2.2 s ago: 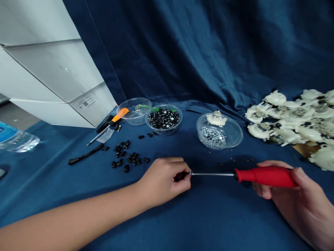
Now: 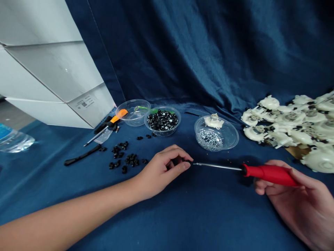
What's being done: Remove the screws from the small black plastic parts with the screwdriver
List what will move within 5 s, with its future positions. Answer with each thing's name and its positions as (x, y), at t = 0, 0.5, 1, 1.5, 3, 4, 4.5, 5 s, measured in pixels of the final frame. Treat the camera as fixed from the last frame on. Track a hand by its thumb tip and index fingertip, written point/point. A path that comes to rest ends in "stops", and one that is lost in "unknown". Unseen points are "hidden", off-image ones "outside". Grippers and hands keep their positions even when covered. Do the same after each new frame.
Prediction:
red-handled screwdriver: (256, 172) (256, 172) (254, 171) (250, 172) (248, 175) (245, 173) stops
left hand: (189, 163)/(193, 161) (186, 163)/(182, 159) (192, 167)/(191, 162) (193, 170)/(191, 164) (193, 170)/(188, 166) (190, 164)/(187, 162) (190, 165)/(186, 161) (190, 168)/(188, 164)
right hand: (287, 166)/(267, 166) (287, 166)/(266, 165) (286, 165)/(264, 165) (282, 166)/(260, 166) (282, 173)/(267, 174) (272, 178)/(269, 169) (271, 176)/(263, 183) (277, 176)/(268, 170)

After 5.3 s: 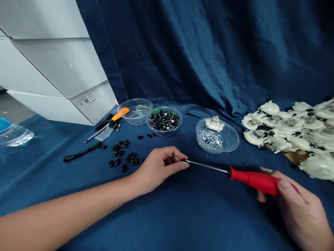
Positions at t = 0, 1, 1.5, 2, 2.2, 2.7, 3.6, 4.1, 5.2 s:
small black plastic part: (183, 160) (184, 163) (186, 168) stops
left hand: (190, 165)/(187, 162) (190, 169)/(187, 165) (192, 174)/(190, 170) (191, 173)/(189, 170) stops
right hand: (272, 182)/(260, 184) (269, 181)/(265, 174) unknown

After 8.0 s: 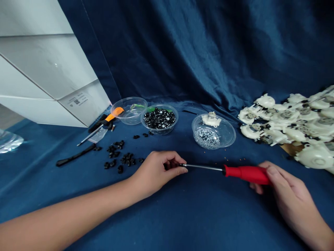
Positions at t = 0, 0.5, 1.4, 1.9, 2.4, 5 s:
red-handled screwdriver: (238, 172) (239, 172) (238, 170) (240, 172) (236, 174) (243, 162)
right hand: (263, 171)/(257, 179) (264, 174)/(257, 170) (263, 173)/(257, 164) (262, 177)/(259, 163) (260, 164)/(261, 188) (287, 161)/(262, 172)

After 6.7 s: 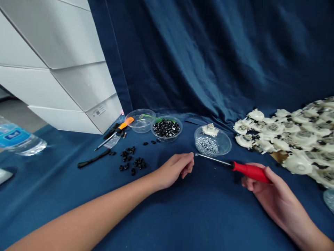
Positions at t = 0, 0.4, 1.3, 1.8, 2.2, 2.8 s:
left hand: (195, 154)/(188, 170) (196, 159)/(190, 171) (196, 163)/(193, 173) (194, 162)/(189, 172) (194, 162)/(188, 172) (192, 152)/(191, 170)

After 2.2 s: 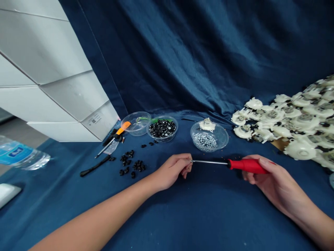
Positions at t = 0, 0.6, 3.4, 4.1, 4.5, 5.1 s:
red-handled screwdriver: (237, 165) (237, 163) (237, 157) stops
left hand: (190, 159)/(185, 170) (186, 150)/(187, 168) (168, 135)/(177, 131) (194, 156)/(194, 156) (193, 151)/(195, 152) (192, 153)/(193, 153)
right hand: (256, 156)/(242, 161) (257, 157)/(243, 159) (260, 153)/(247, 154) stops

